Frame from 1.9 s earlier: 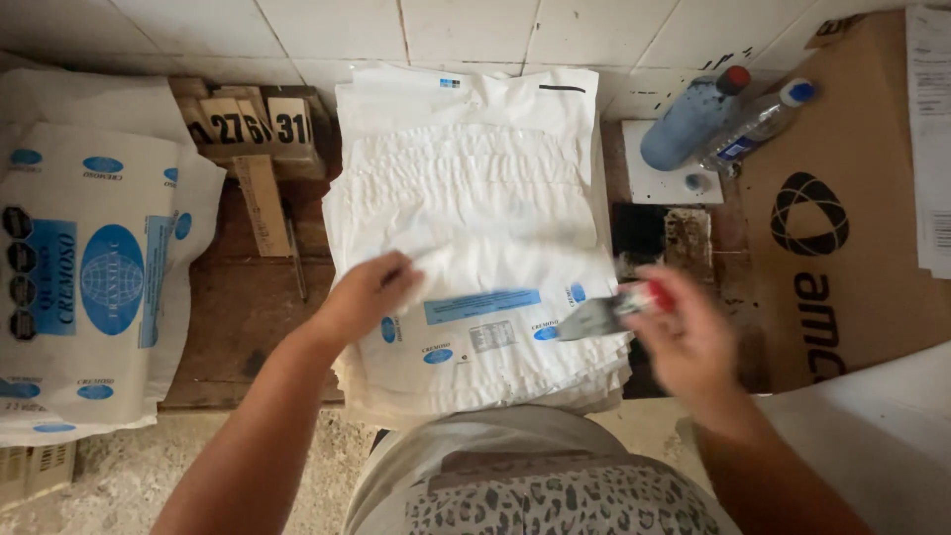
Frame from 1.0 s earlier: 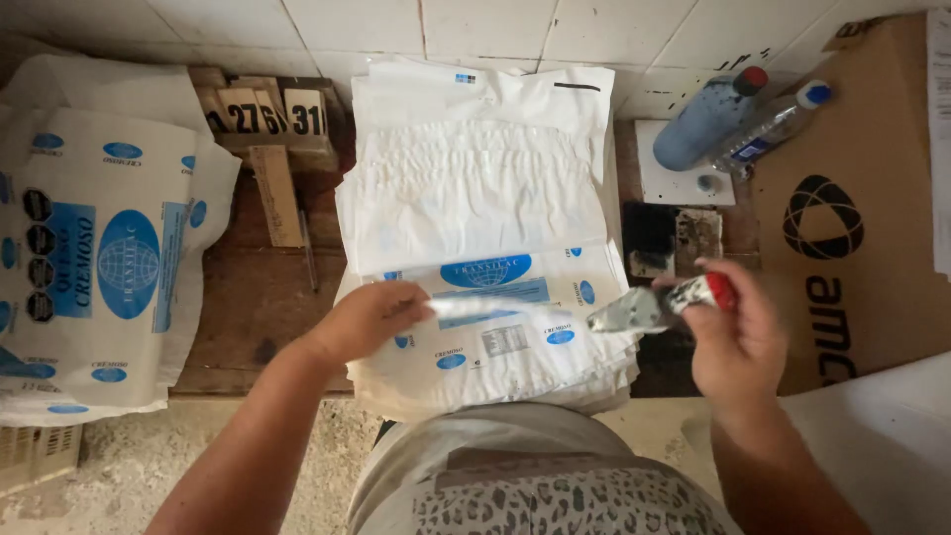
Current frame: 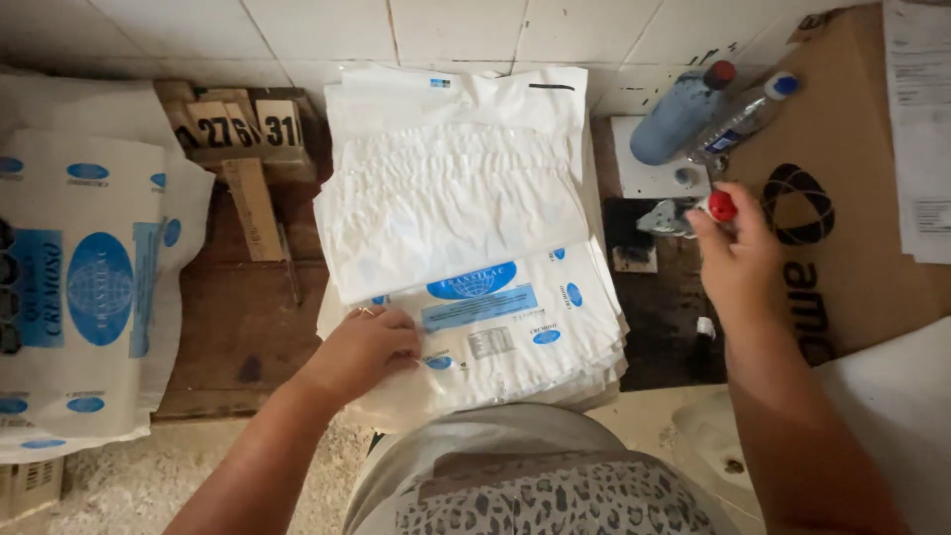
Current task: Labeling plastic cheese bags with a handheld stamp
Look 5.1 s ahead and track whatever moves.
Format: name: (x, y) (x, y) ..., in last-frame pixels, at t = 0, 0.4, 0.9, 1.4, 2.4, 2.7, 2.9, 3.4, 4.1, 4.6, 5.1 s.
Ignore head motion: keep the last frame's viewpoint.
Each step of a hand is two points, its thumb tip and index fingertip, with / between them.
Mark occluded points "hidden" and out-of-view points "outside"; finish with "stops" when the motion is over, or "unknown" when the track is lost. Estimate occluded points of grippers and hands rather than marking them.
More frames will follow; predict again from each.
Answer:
red-topped handheld stamp: (687, 215) (653, 223) (652, 230) (541, 313) (524, 294) (608, 267) (642, 296) (523, 296) (669, 218) (655, 216) (527, 306)
white and blue plastic cheese bag: (478, 312) (477, 270) (456, 228) (456, 228) hidden hidden hidden hidden hidden hidden hidden
white and blue plastic cheese bag: hidden hidden hidden hidden (466, 316) (467, 313) (467, 312) (465, 240) (464, 235) hidden hidden
white and blue plastic cheese bag: hidden hidden hidden hidden hidden hidden hidden (468, 323) (471, 307) (477, 292) (456, 240)
left hand: (415, 366)/(414, 357) (392, 290)/(399, 288) (422, 372)/(435, 348) (402, 419)/(416, 390) (402, 386)/(423, 341) (405, 359)/(405, 351) (403, 336)/(402, 340) (411, 307)/(419, 263) (410, 346)/(410, 340) (398, 302)/(396, 307) (427, 395)/(445, 350)
right hand: (690, 215)/(716, 191) (646, 224)/(668, 200) (661, 228)/(690, 199) (542, 324)/(543, 295) (517, 300)/(525, 271) (611, 270)/(633, 230) (679, 301)/(686, 266) (512, 305)/(520, 273) (666, 216)/(691, 192) (644, 220)/(669, 193) (516, 316)/(527, 284)

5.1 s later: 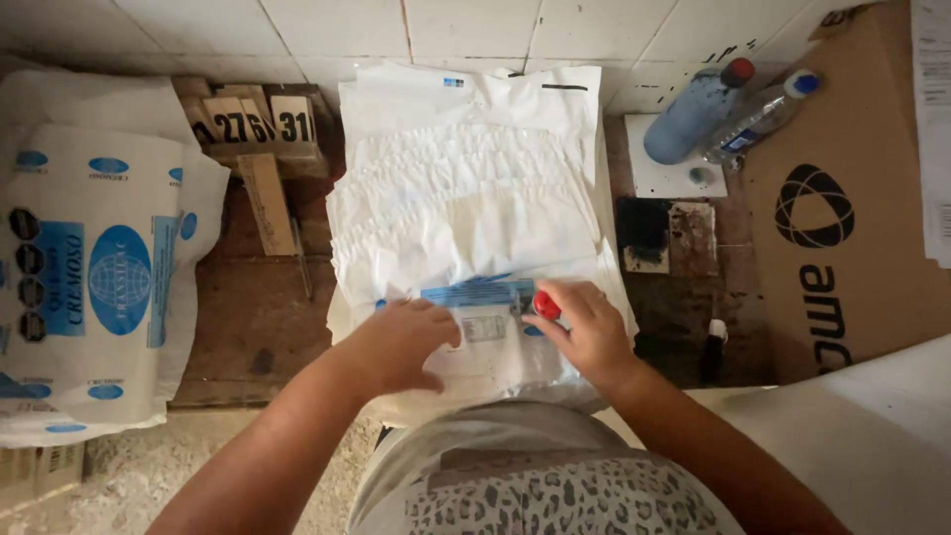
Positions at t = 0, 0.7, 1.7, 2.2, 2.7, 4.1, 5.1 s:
red-topped handheld stamp: (536, 305) (660, 298) (615, 338) (536, 300) (681, 217) (549, 320) (537, 337)
white and blue plastic cheese bag: (481, 312) (481, 312) (477, 306) (462, 237) (462, 237) hidden hidden
white and blue plastic cheese bag: hidden hidden hidden (472, 314) (472, 314) (478, 249) (476, 235)
left hand: (434, 391)/(454, 347) (418, 360)/(432, 350) (429, 330)/(404, 346) (469, 368)/(492, 276) (480, 502)/(445, 469) (409, 291)/(399, 268) (381, 270)/(350, 241)
right hand: (525, 315)/(537, 283) (689, 302)/(709, 265) (629, 351)/(645, 313) (529, 304)/(536, 274) (686, 218)/(712, 196) (540, 334)/(555, 299) (527, 352)/(540, 322)

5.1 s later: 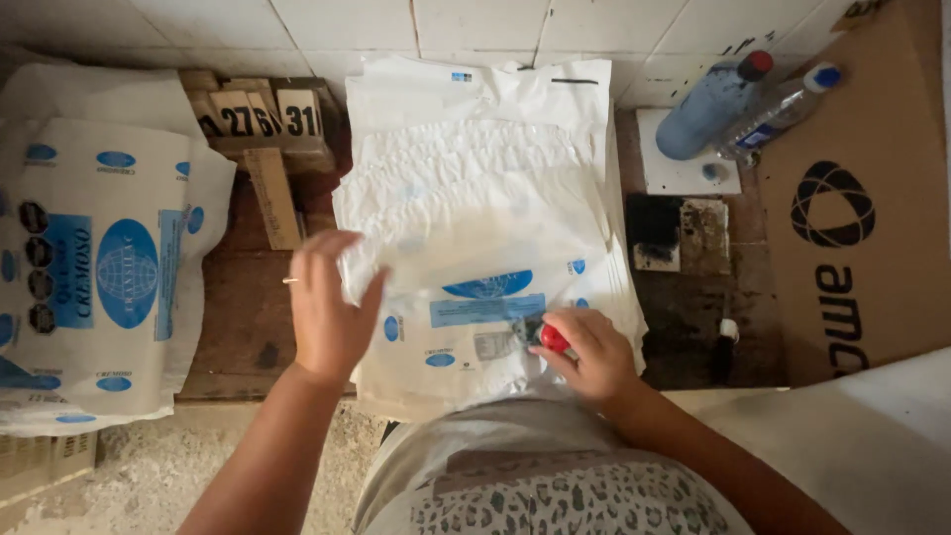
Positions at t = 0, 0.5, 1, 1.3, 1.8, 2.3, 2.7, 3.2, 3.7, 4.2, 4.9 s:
red-topped handheld stamp: (544, 334) (679, 229) (677, 223) (676, 218) (545, 308) (647, 284) (650, 326) (550, 270) (703, 214) (675, 217) (574, 247)
white and blue plastic cheese bag: (487, 318) (487, 318) (493, 307) (488, 261) (479, 233) (479, 233) hidden hidden hidden hidden hidden
white and blue plastic cheese bag: hidden hidden hidden (491, 315) (491, 315) (491, 307) (479, 265) (479, 230) (479, 230) hidden hidden
white and blue plastic cheese bag: hidden hidden hidden hidden hidden hidden (485, 314) (485, 314) (492, 300) (486, 238) (473, 229)
left hand: (386, 265)/(355, 235) (405, 391)/(418, 371) (402, 340)/(403, 330) (382, 273)/(373, 265) (413, 383)/(432, 340) (396, 349)/(395, 343) (381, 273)/(366, 284) (421, 378)/(432, 336) (403, 329)/(406, 321) (392, 252)/(383, 255) (441, 317)/(438, 314)
right hand: (533, 350)/(547, 320) (691, 234)/(714, 207) (672, 220)/(696, 195) (667, 219)/(691, 193) (538, 321)/(548, 291) (663, 294)/(696, 252) (679, 335)/(697, 300) (545, 273)/(556, 236) (701, 218)/(732, 189) (668, 215)/(694, 189) (575, 254)/(591, 215)

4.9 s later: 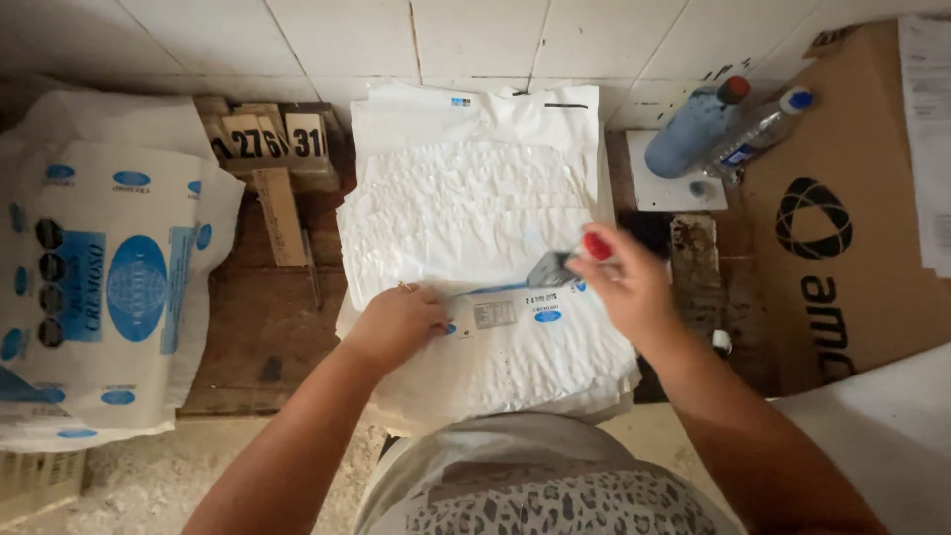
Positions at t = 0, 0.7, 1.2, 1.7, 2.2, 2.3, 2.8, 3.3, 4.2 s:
red-topped handheld stamp: (569, 260) (601, 313) (573, 253) (557, 305) (643, 235) (690, 219) (666, 238) (668, 230) (667, 317)
white and blue plastic cheese bag: (490, 315) (491, 279) (479, 245) hidden hidden hidden hidden hidden hidden
white and blue plastic cheese bag: hidden (491, 326) (495, 314) (503, 251) (482, 254) (482, 254) hidden hidden hidden
white and blue plastic cheese bag: hidden hidden hidden (494, 321) (494, 321) (496, 311) (493, 303) (478, 246) (475, 253)
left hand: (443, 332)/(440, 329) (458, 287)/(460, 285) (464, 349)/(468, 330) (454, 270)/(453, 265) (416, 386)/(437, 345) (417, 378)/(430, 349) (439, 344)/(446, 339) (385, 235)/(387, 220) (400, 321)/(399, 327)
right hand: (571, 267)/(584, 230) (614, 323)/(633, 279) (581, 254)/(596, 221) (549, 315)/(562, 282) (648, 235)/(675, 206) (698, 213)/(725, 193) (662, 237)/(683, 214) (680, 220)/(709, 194) (701, 323)/(709, 285)

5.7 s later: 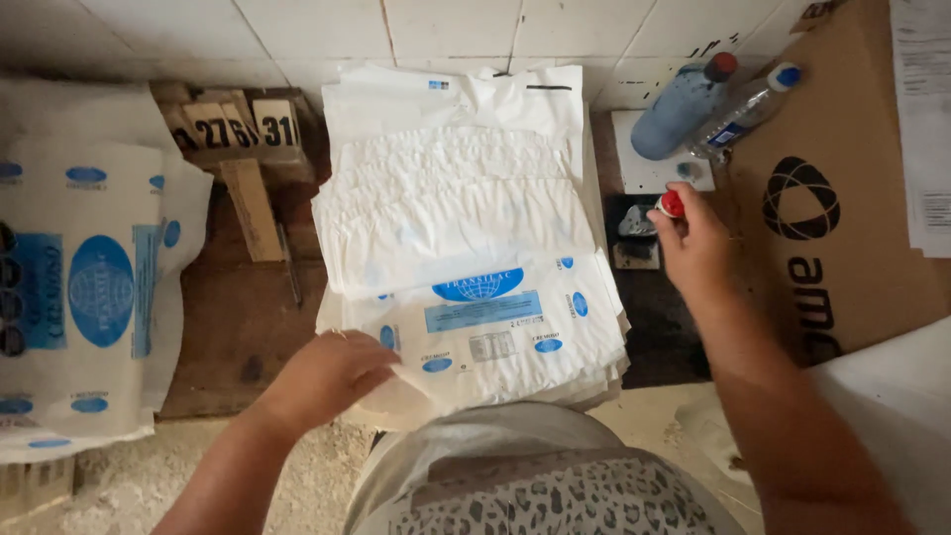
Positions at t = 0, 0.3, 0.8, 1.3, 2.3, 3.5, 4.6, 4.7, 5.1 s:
red-topped handheld stamp: (652, 215) (682, 198) (546, 328) (631, 274) (543, 261) (671, 198) (661, 262) (632, 279) (539, 266)
white and blue plastic cheese bag: (481, 315) (481, 312) (471, 258) (465, 246) hidden hidden hidden hidden hidden
white and blue plastic cheese bag: hidden hidden (483, 330) (484, 326) (467, 232) (467, 232) hidden hidden hidden
white and blue plastic cheese bag: hidden hidden hidden hidden (482, 309) (487, 289) (465, 229) hidden hidden
white and blue plastic cheese bag: hidden hidden hidden hidden hidden hidden (481, 283) (479, 261) (463, 230)
left hand: (388, 373)/(402, 362) (389, 369)/(366, 355) (379, 270)/(347, 247) (401, 388)/(399, 391) (419, 386)/(435, 344) (429, 331)/(399, 328) (409, 301)/(402, 287) (396, 278)/(391, 278) (438, 270)/(418, 222)
right hand: (653, 214)/(668, 188) (712, 196)/(729, 169) (540, 342)/(546, 311) (660, 276)/(670, 239) (534, 262)/(542, 228) (671, 194)/(699, 170) (673, 252)/(693, 216) (646, 286)/(670, 241) (534, 270)/(541, 235)

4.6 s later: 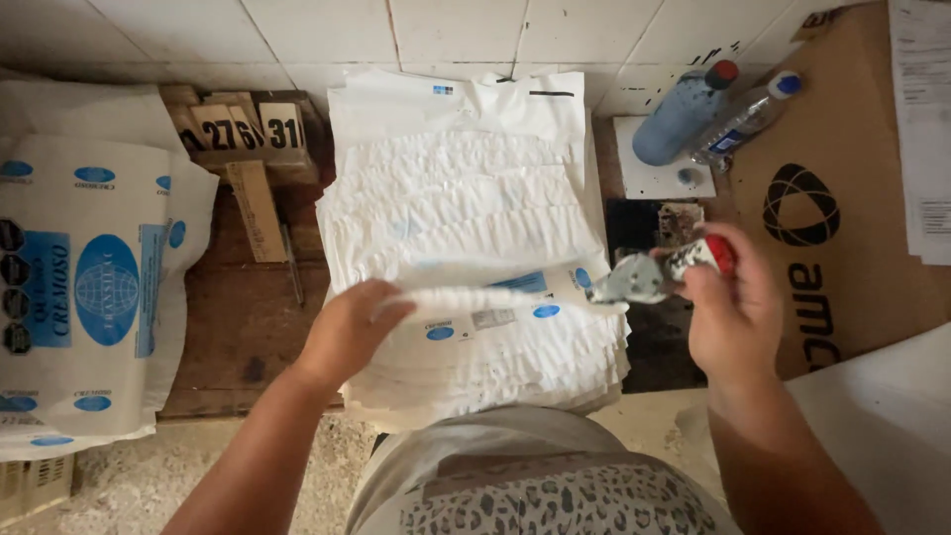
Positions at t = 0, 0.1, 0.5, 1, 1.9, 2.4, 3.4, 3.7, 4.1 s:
red-topped handheld stamp: (661, 272) (632, 288) (541, 275) (675, 205) (674, 223) (546, 275) (619, 276) (624, 280) (529, 265)
white and blue plastic cheese bag: (483, 291) (482, 270) (466, 240) (466, 240) (466, 240) hidden hidden hidden hidden
white and blue plastic cheese bag: hidden (483, 313) (483, 313) (483, 313) (483, 308) (474, 246) (465, 243) hidden hidden
white and blue plastic cheese bag: hidden hidden hidden hidden hidden (480, 306) (482, 292) (484, 268) (486, 240)
left hand: (412, 309)/(405, 294) (399, 286)/(395, 285) (442, 278)/(422, 231) outside/(492, 528) (405, 326)/(400, 330) (385, 251)/(367, 236) (431, 315)/(428, 308) (419, 285)/(420, 280) (406, 232)/(406, 232)
right hand: (673, 262)/(693, 227) (647, 295)/(670, 250) (536, 278)/(543, 244) (676, 203)/(703, 176) (705, 219)/(716, 194) (539, 283)/(550, 256) (644, 276)/(662, 241) (638, 283)/(658, 244) (522, 272)/(533, 244)

